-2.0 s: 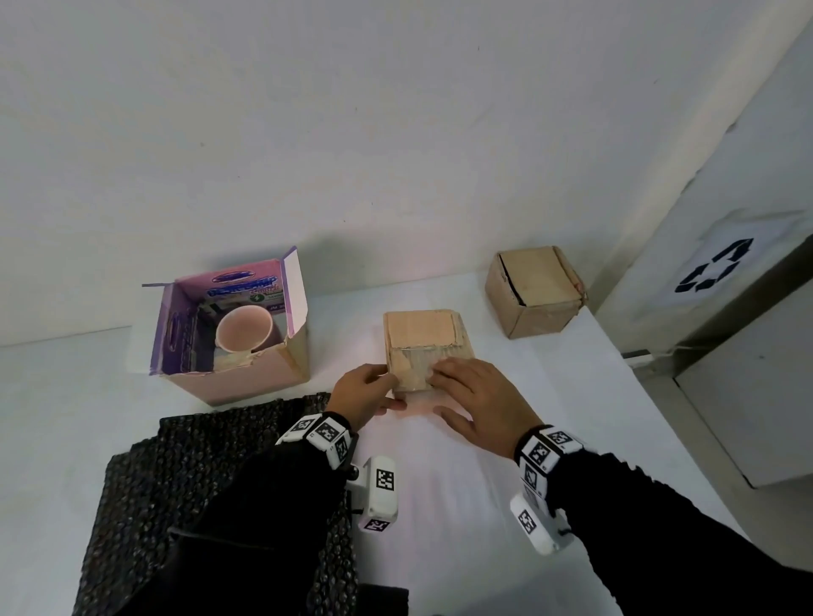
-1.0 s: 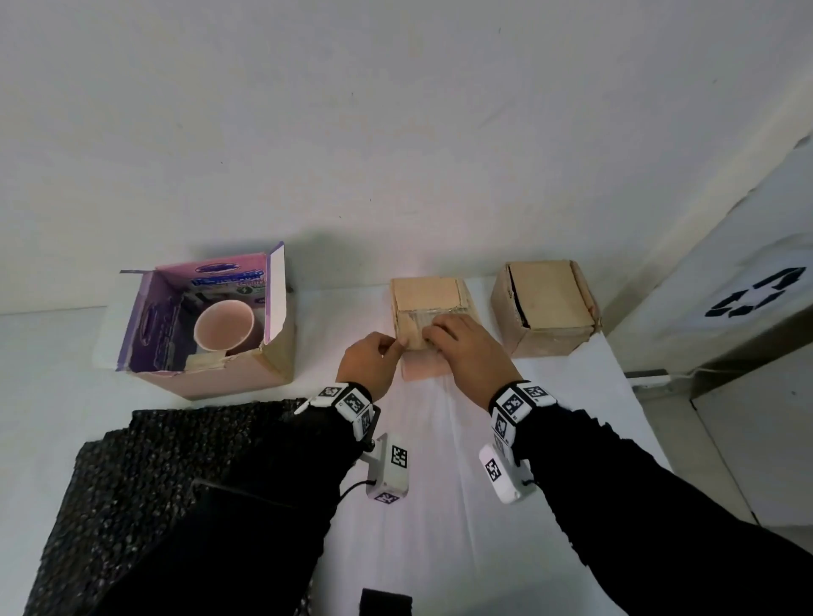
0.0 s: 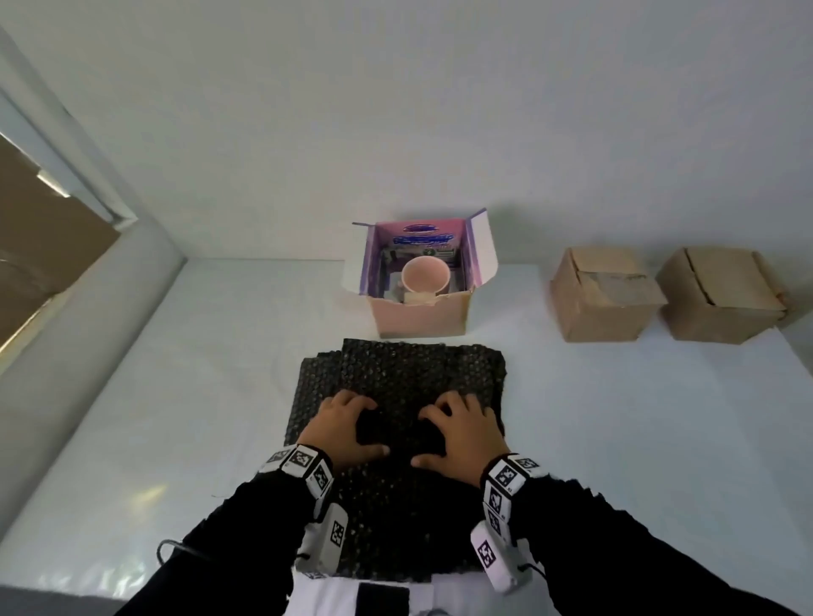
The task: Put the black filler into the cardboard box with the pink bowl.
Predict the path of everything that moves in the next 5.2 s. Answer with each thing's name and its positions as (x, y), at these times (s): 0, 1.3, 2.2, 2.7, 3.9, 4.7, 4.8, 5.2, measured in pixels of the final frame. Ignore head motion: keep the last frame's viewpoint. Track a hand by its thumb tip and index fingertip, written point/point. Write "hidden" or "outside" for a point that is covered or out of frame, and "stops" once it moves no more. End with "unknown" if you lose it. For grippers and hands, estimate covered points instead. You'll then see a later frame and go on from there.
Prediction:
black bubble wrap sheet: (401, 438) (403, 328) (399, 218) (396, 256) (382, 264) stops
black bubble wrap sheet: hidden (425, 468) (425, 468) (425, 468) (425, 468) (416, 428) (419, 425) (418, 411)
left hand: (387, 448)/(375, 405) (396, 320)/(398, 313) (381, 242)/(389, 218) (383, 256)/(381, 252) (384, 332)/(382, 333) (391, 392)/(383, 373) (394, 378)/(392, 359) (391, 359)/(384, 343)
right hand: (412, 459)/(423, 420) (407, 316)/(398, 310) (422, 225)/(413, 208) (416, 258)/(403, 244) (416, 329)/(411, 323) (423, 373)/(417, 361) (432, 358)/(426, 346) (415, 357)/(425, 329)

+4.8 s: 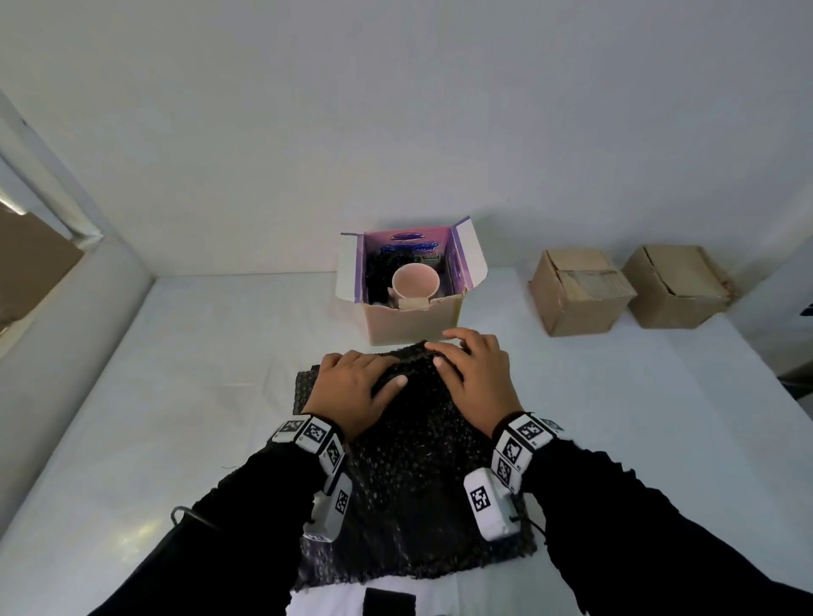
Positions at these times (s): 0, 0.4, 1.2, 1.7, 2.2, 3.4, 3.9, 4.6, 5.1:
black bubble wrap sheet: (412, 432) (411, 417) (416, 298) (419, 232) (423, 257) (412, 260) (424, 258) stops
black bubble wrap sheet: hidden hidden (412, 447) (412, 447) (412, 447) (412, 447) (416, 464) (416, 430) (417, 371)
left hand: (403, 380)/(395, 363) (396, 363)/(388, 348) (391, 287)/(412, 257) (398, 238)/(407, 214) (404, 263)/(414, 250) (398, 287)/(406, 273) (402, 357)/(411, 349) (373, 370)/(357, 354) (422, 363)/(399, 318)
right hand: (438, 359)/(429, 347) (424, 358)/(431, 331) (427, 292)/(419, 257) (431, 226)/(426, 215) (428, 255)/(426, 245) (436, 264)/(430, 258) (420, 357)/(438, 349) (470, 353)/(452, 339) (423, 358)/(429, 332)

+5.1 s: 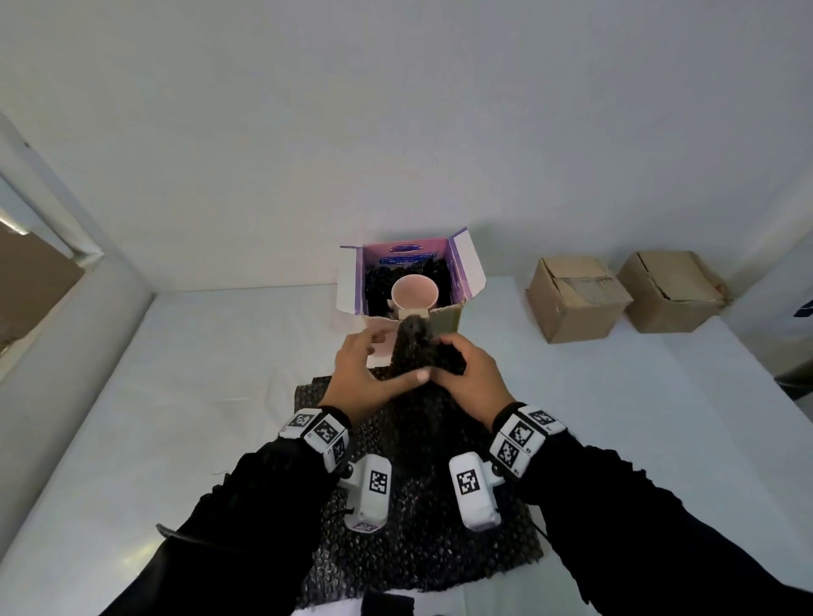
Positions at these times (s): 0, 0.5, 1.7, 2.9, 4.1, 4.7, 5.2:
black bubble wrap sheet: (418, 381) (419, 353) (438, 328) (444, 322) (428, 331) (398, 326) (407, 315)
left hand: (424, 374)/(400, 329) (387, 355)/(386, 328) (415, 305)/(405, 313) (417, 306)/(411, 311) (412, 318)/(397, 290) (391, 281)/(394, 263) (398, 306)/(398, 261)
right hand: (424, 368)/(430, 342) (447, 350)/(445, 307) (443, 299)/(446, 297) (460, 284)/(449, 273) (449, 282)/(446, 287) (413, 282)/(408, 268) (432, 285)/(422, 266)

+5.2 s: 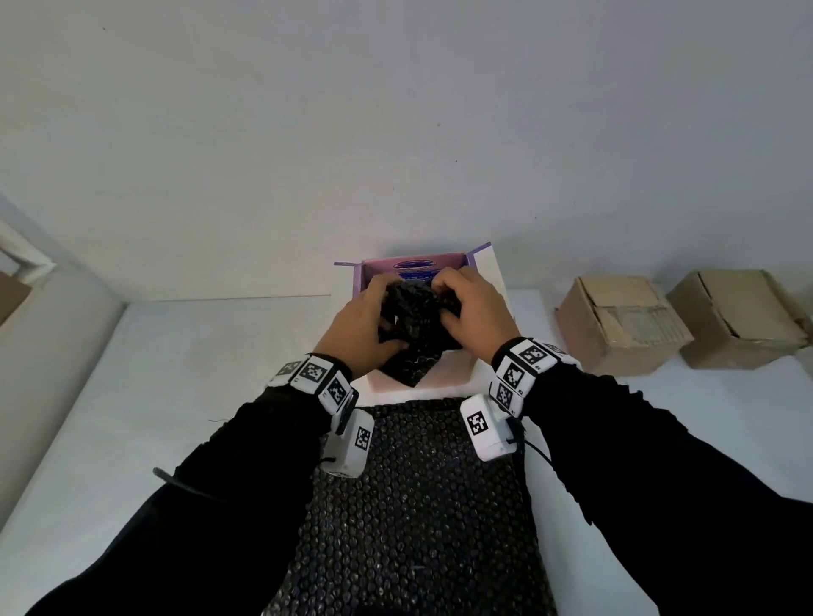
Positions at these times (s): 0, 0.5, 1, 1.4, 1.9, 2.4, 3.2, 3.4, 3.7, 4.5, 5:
black bubble wrap sheet: (414, 328) (425, 343) (426, 346) (430, 348) (431, 348) (451, 341) (447, 344) (442, 345) (442, 348) (457, 353) (457, 353)
black bubble wrap sheet: (413, 508) (413, 508) (413, 508) (413, 508) (413, 508) (413, 508) (413, 508) (413, 508) (413, 508) (420, 577) (424, 613)
left hand: (403, 346)/(404, 290) (412, 347)/(420, 326) (400, 334)/(405, 321) (425, 356)/(426, 346) (418, 353)/(421, 346) (435, 361)/(438, 356) (441, 374)/(430, 359) (430, 368)/(430, 358) (414, 371)/(414, 362) (401, 495)/(403, 454) (389, 471)/(390, 454)
right hand: (446, 317)/(434, 294) (434, 339)/(455, 342) (454, 345)/(443, 345) (457, 342)/(434, 358) (445, 332)/(457, 335) (464, 309)/(457, 305) (454, 308)/(457, 307) (442, 340)/(468, 345) (444, 365)/(466, 354) (456, 509)/(456, 453) (469, 459)/(446, 443)

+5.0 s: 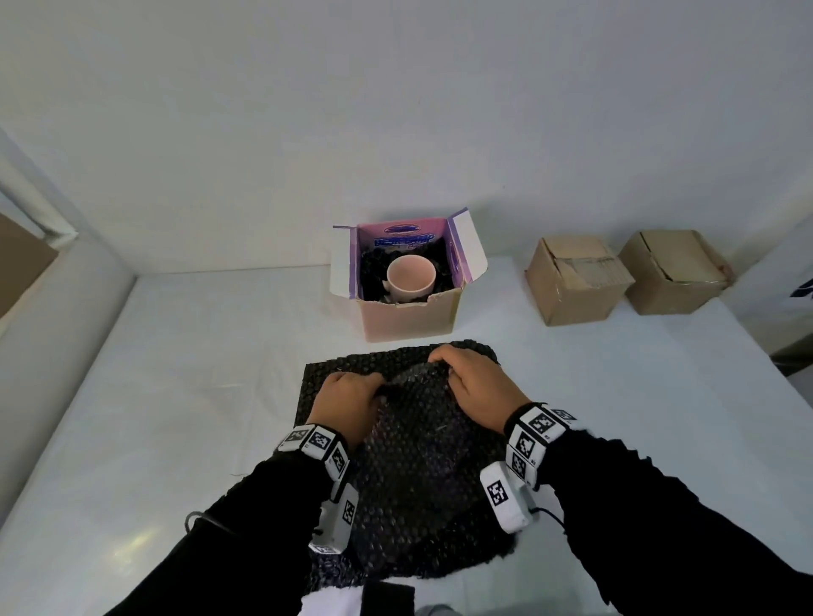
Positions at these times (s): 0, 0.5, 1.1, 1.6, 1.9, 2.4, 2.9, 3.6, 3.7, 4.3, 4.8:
black bubble wrap sheet: (417, 451) (416, 444) (416, 396) (405, 239) (395, 226) (374, 257) (372, 271) stops
left hand: (384, 394)/(385, 383) (396, 410)/(375, 370) (400, 345)/(377, 336) (362, 266)/(365, 254) (365, 284)/(376, 249) (387, 293)/(371, 314) (384, 298)/(384, 309) (365, 322)/(376, 304) (359, 325)/(377, 300) (353, 306)/(362, 293) (354, 308)/(374, 285)
right hand: (451, 373)/(431, 362) (447, 415)/(442, 374) (421, 332)/(428, 324) (450, 220)/(444, 205) (427, 198)/(418, 189) (378, 245)/(365, 240) (380, 261)/(367, 259) (401, 273)/(397, 280) (400, 283)/(388, 289) (378, 294)/(409, 313) (375, 276)/(390, 306)

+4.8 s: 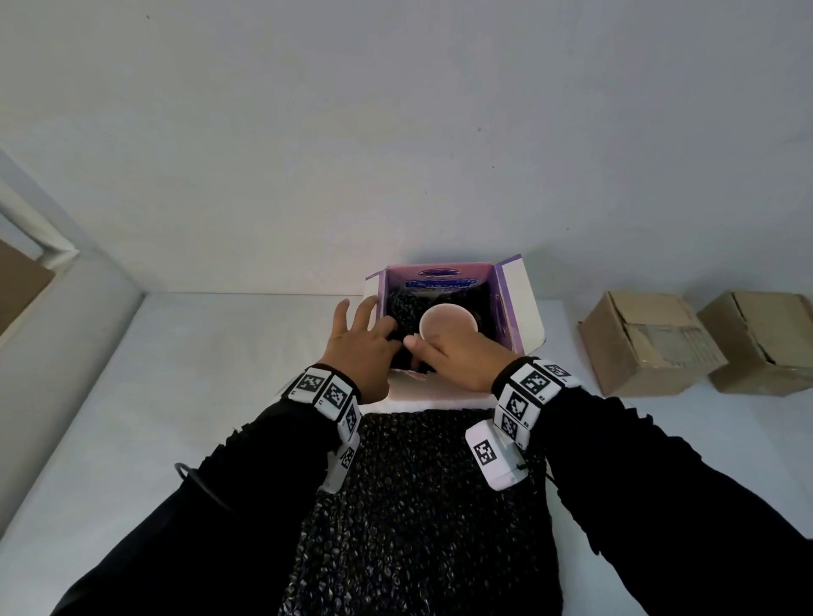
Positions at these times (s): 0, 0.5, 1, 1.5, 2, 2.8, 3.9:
black bubble wrap sheet: (426, 511) (426, 511) (426, 511) (426, 511) (426, 511) (433, 556) (481, 244)
left hand: (378, 369)/(404, 338) (373, 363)/(394, 331) (405, 396)/(394, 375) (407, 386)/(402, 385) (427, 412)/(426, 380) (399, 518)/(400, 417) (373, 273)/(400, 232)
right hand: (407, 340)/(422, 371) (419, 330)/(400, 312) (457, 302)/(461, 295) (452, 335)/(467, 343) (454, 406)/(460, 403) (468, 520)/(478, 500) (550, 285)/(546, 236)

